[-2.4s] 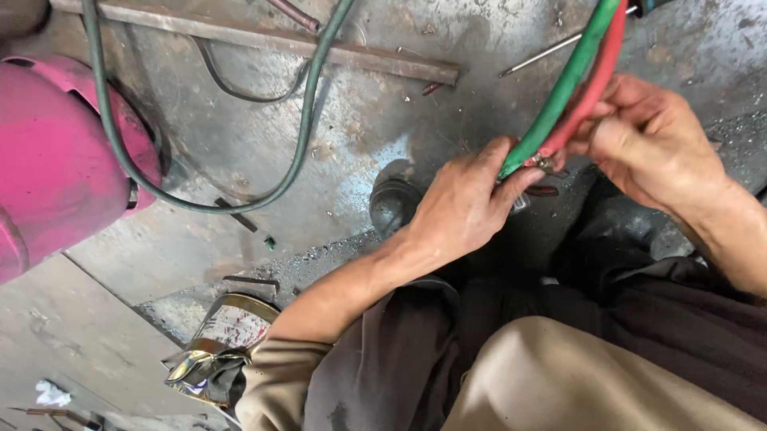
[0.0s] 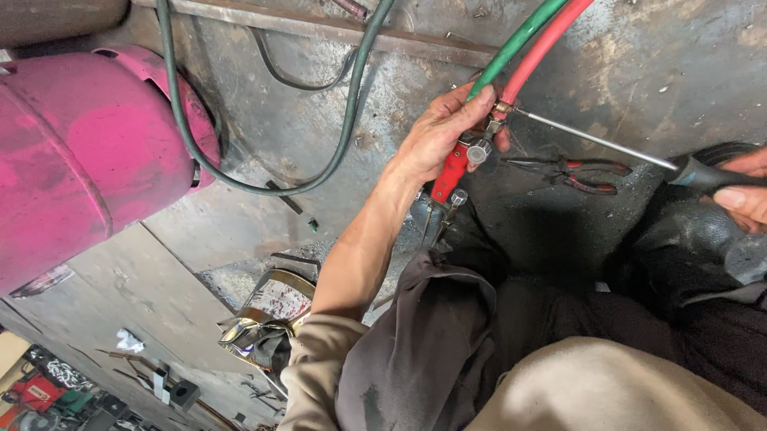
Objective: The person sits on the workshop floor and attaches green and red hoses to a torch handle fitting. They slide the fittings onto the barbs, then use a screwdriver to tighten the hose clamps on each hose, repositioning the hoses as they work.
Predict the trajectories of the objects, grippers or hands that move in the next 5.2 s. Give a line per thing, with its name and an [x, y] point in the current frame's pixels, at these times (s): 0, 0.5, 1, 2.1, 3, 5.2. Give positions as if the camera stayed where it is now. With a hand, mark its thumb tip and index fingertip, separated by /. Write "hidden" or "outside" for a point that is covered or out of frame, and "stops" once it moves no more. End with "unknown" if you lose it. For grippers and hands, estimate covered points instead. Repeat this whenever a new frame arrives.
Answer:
red-handled cutting torch: [453, 170] [453, 170] [450, 183] [491, 149] [398, 177] [501, 52]
green hose: [515, 43] [529, 43] [520, 52] [546, 44] [580, 65] [753, 69]
red hose: [539, 48] [555, 50] [559, 45] [564, 56] hidden outside
screwdriver with black and blue handle: hidden hidden [677, 182] [679, 163] [690, 42] [690, 42]
left hand: [488, 94]/[510, 100] [491, 92]/[515, 107] [515, 110]/[525, 98] [502, 83]/[510, 80] [516, 142]/[497, 93] unknown

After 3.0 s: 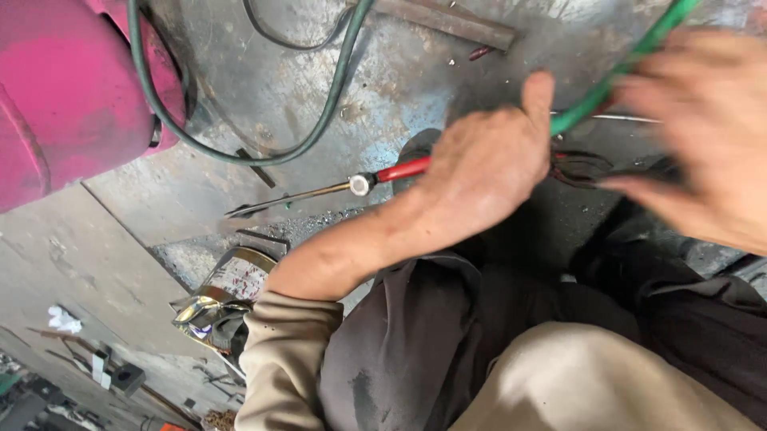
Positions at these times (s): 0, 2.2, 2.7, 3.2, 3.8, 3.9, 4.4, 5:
red-handled cutting torch: [407, 169] [550, 44] [557, 35] [548, 49] [569, 113] [560, 148] [523, 167] [495, 181]
green hose: [623, 69] outside outside outside outside outside [674, 94] [635, 62]
red hose: hidden outside [668, 170] [681, 181] outside outside [715, 106] [660, 74]
screwdriver with black and blue handle: [629, 117] [629, 117] [629, 117] [629, 117] [629, 117] [629, 117] [629, 117] [728, 133]
right hand: [598, 181]/[613, 80] [577, 93]/[550, 120] [594, 72]/[564, 112] [590, 82]/[567, 128] [629, 96]/[629, 103] [608, 124]/[618, 139] [731, 135]/[746, 114] [744, 130]/[711, 104]

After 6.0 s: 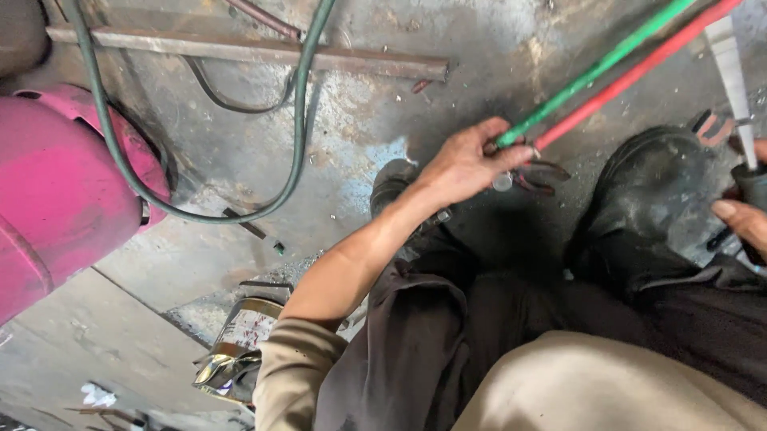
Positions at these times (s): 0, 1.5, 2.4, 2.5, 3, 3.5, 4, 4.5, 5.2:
red-handled cutting torch: [485, 174] [448, 180] [445, 179] [445, 179] [442, 193] [449, 192] [476, 138] [467, 181] [491, 170]
green hose: [597, 72] [528, 47] [512, 53] [512, 53] [518, 59] [527, 60] [535, 70] [551, 75] [546, 102]
red hose: [629, 77] [547, 55] [537, 56] [537, 55] [548, 58] [557, 63] [569, 70] [588, 74] [563, 112]
screwdriver with black and blue handle: [747, 144] [616, 198] [616, 175] [623, 168] [627, 168] [596, 159] [610, 167] [619, 161] [594, 140]
left hand: [529, 154]/[512, 130] [486, 91]/[493, 111] [493, 89]/[494, 104] [491, 87]/[492, 102] [498, 95]/[492, 102] [503, 104]/[504, 111] [524, 140]/[502, 113] [517, 135]/[510, 112] [515, 162]/[504, 141]
right hand: [704, 209]/[713, 165] [654, 232]/[633, 202] [643, 215]/[629, 191] [637, 200]/[648, 173] [621, 201]/[633, 180] [609, 186]/[618, 182] [606, 182]/[639, 181] [613, 177]/[634, 166] [535, 156]/[534, 145]

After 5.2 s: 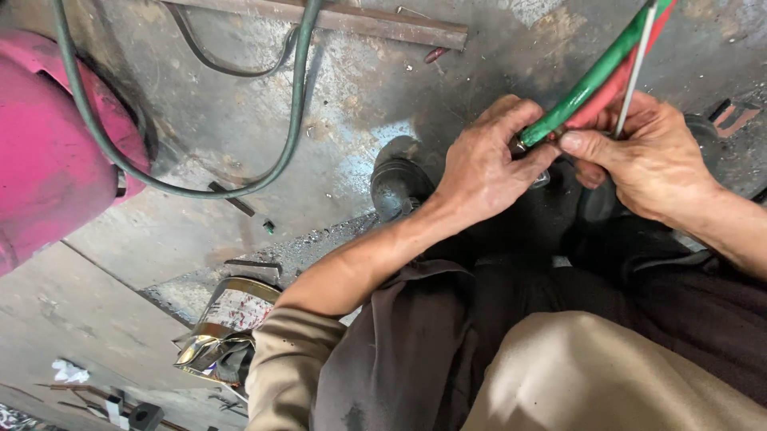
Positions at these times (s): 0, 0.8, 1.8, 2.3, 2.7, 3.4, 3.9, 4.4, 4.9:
red-handled cutting torch: [521, 153] [461, 210] [457, 227] [458, 220] [429, 207] [443, 185] [454, 191] stops
green hose: [593, 79] [622, 108] [602, 120] [593, 105] [512, 68] [530, 49] [554, 46] [576, 52] [567, 48]
red hose: [609, 92] [659, 119] [628, 127] [621, 102] outside [508, 38] [529, 42] [555, 50] [545, 42]
screwdriver with black and blue handle: [621, 126] [662, 140] [658, 207] [640, 169] [554, 113] [536, 98] [563, 97] [589, 80] [572, 100]
left hand: [550, 145]/[539, 121] [534, 162]/[570, 178] [548, 174]/[571, 177] [537, 155]/[563, 157] [472, 129]/[505, 126] [474, 107]/[493, 92] [471, 106]/[496, 99] [494, 123]/[504, 116] [496, 125]/[501, 114]
right hand: [570, 140]/[569, 127] [583, 206]/[580, 177] [581, 201]/[597, 201] [570, 177]/[578, 181] [501, 136]/[510, 144] [487, 97]/[490, 115] [513, 115]/[509, 110] [534, 128]/[534, 122] [520, 122]/[520, 114]

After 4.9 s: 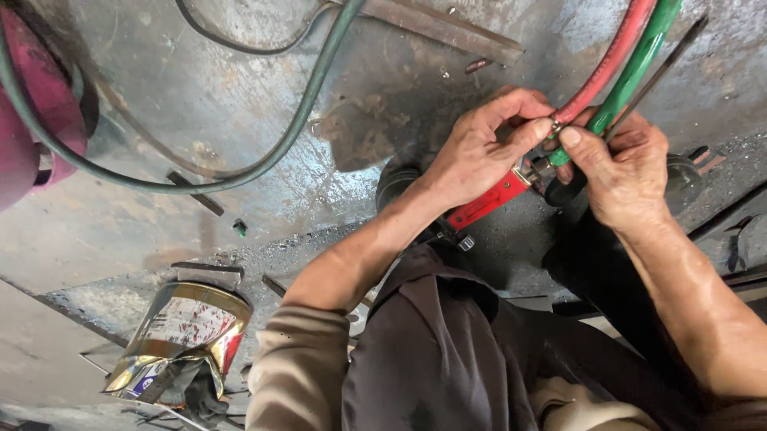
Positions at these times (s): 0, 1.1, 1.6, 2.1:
red-handled cutting torch: [489, 200] [506, 148] [442, 181] [446, 178]
green hose: [633, 69] [578, 71] [524, 44] [522, 44]
red hose: [611, 60] [561, 52] [527, 59] [530, 53]
screwdriver with black and blue handle: [623, 120] [648, 149] [641, 170] [636, 189]
left hand: [546, 133]/[549, 124] [547, 144]/[523, 89] [496, 96]/[508, 74] [494, 89]/[503, 67]
right hand: [566, 134]/[563, 127] [625, 168]/[624, 150] unknown

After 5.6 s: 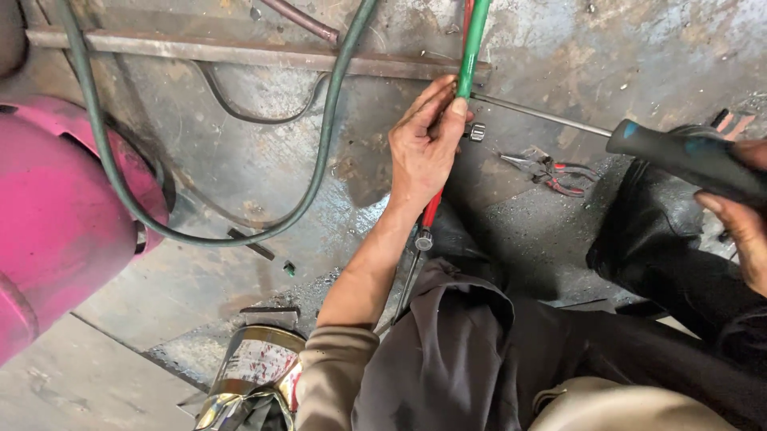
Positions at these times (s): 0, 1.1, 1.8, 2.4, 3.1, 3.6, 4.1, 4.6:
red-handled cutting torch: [433, 204] [437, 201] [438, 193] [440, 191] [444, 194] [447, 189] [451, 188] [469, 192]
green hose: [472, 48] [470, 53] [457, 54] [458, 54] [467, 75] [469, 70] [476, 72] [511, 70]
red hose: [466, 24] [463, 36] [452, 27] [461, 76] [473, 86] [474, 81] [472, 42] [506, 54]
screwdriver with black and blue handle: [617, 135] [608, 132] [587, 126] [581, 124] [618, 131] [638, 134] [517, 62] [533, 65]
left hand: [459, 106]/[454, 83] [457, 107]/[449, 90] [450, 105]/[443, 92] [445, 102]/[445, 94] [449, 101]/[482, 103] [447, 97]/[477, 94] [452, 100]/[481, 94] [479, 102]/[497, 100]
right hand: [697, 193]/[724, 176] [680, 179]/[701, 144] [660, 168]/[695, 139] [674, 138]/[681, 140] unknown

